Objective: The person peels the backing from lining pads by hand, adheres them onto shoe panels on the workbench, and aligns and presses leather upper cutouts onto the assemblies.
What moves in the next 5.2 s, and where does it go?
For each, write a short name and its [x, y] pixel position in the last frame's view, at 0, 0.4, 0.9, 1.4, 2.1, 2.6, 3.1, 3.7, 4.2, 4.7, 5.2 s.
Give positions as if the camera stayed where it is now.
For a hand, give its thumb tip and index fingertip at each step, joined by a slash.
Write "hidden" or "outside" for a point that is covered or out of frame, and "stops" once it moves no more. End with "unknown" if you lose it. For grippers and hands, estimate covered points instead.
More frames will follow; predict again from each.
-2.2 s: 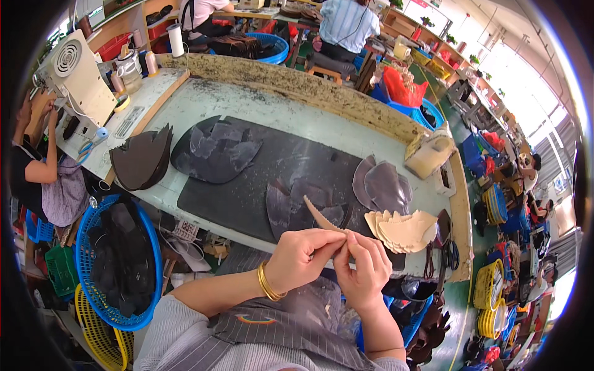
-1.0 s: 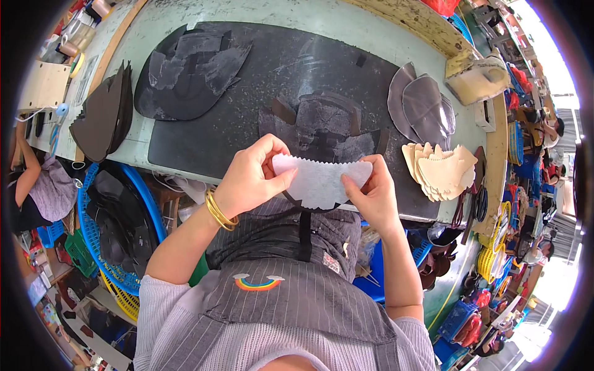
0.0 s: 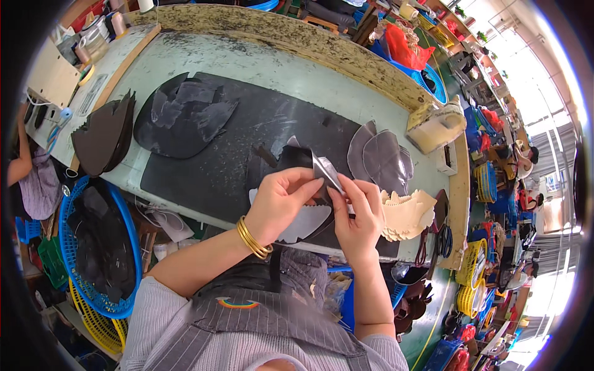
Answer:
brown leather upper cutout: [317, 169] [293, 189] [267, 192] [297, 248] [295, 223] [282, 222] [312, 213] [301, 207] [292, 199] stops
clear plastic backing film: hidden hidden [327, 222] [347, 285] hidden hidden hidden hidden hidden hidden hidden
left hand: [318, 185]/[323, 182] [306, 203]/[314, 196] [324, 235]/[310, 236] [302, 215]/[305, 220] [300, 197]/[297, 205] [284, 180]/[284, 190] [311, 244]/[316, 236] [270, 187]/[276, 180] [254, 180]/[250, 168] [255, 191]/[251, 176] [245, 175]/[239, 154]
right hand: [331, 194]/[336, 179] [322, 207]/[323, 194] [334, 224]/[332, 218] [365, 298]/[368, 299] [265, 262]/[277, 260] [259, 284]/[281, 276] [329, 252]/[306, 245] [339, 205]/[329, 196] [321, 200]/[318, 202] stops

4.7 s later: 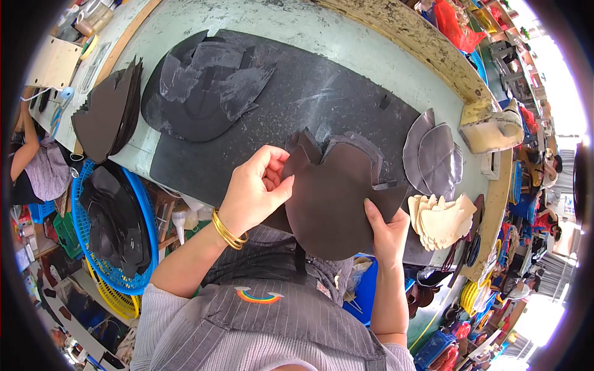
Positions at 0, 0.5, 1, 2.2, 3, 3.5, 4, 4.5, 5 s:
brown leather upper cutout: [336, 200] [333, 193] [341, 202] [358, 71] [323, 46] stops
stack of dark shoe panels: [355, 144] [355, 144] [355, 144] [364, 77] [323, 61] stops
white serrated lining pad: hidden hidden hidden hidden hidden hidden [443, 223] [444, 257] [372, 264]
tan backing paper: hidden hidden hidden hidden hidden hidden [440, 223] [440, 254] [364, 253]
film-backed brown leather cutout: [440, 161] [440, 161] [440, 161] [440, 161] [434, 144] [451, 157] [444, 163] stops
left hand: [291, 182]/[288, 163] [280, 161]/[273, 137] [344, 212]/[358, 167] [249, 164]/[238, 122] [328, 238]/[329, 226] [378, 206]/[373, 193] [416, 226]/[426, 214] [421, 234]/[429, 224] [365, 270]/[382, 260]
right hand: [368, 203]/[365, 201] [364, 202]/[363, 198] [380, 205]/[381, 206] [395, 108]/[397, 86] [430, 176]/[436, 167] [436, 182]/[441, 176] [415, 229]/[426, 220] [423, 246]/[446, 239] [381, 270]/[394, 262]

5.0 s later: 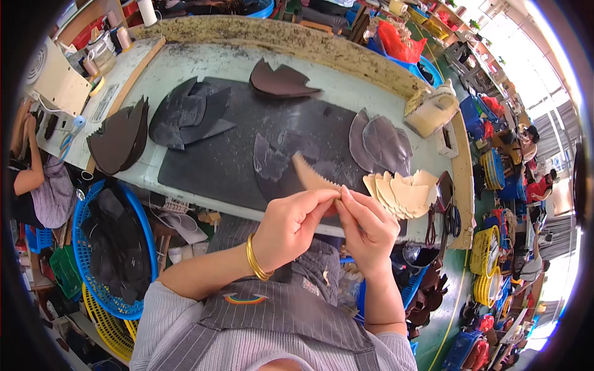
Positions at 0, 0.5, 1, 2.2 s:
white serrated lining pad: [317, 178] [370, 198] [332, 231] [291, 182]
tan backing paper: [313, 177] [369, 189] [327, 280] hidden
film-backed brown leather cutout: [386, 145] [386, 145] [386, 145] [328, 141]
left hand: [324, 202]/[336, 195] [339, 236]/[344, 233] [320, 206]/[321, 196] [317, 170]/[315, 159]
right hand: [340, 207]/[344, 190] [375, 203]/[364, 199] [345, 234]/[355, 217] [340, 162]/[342, 158]

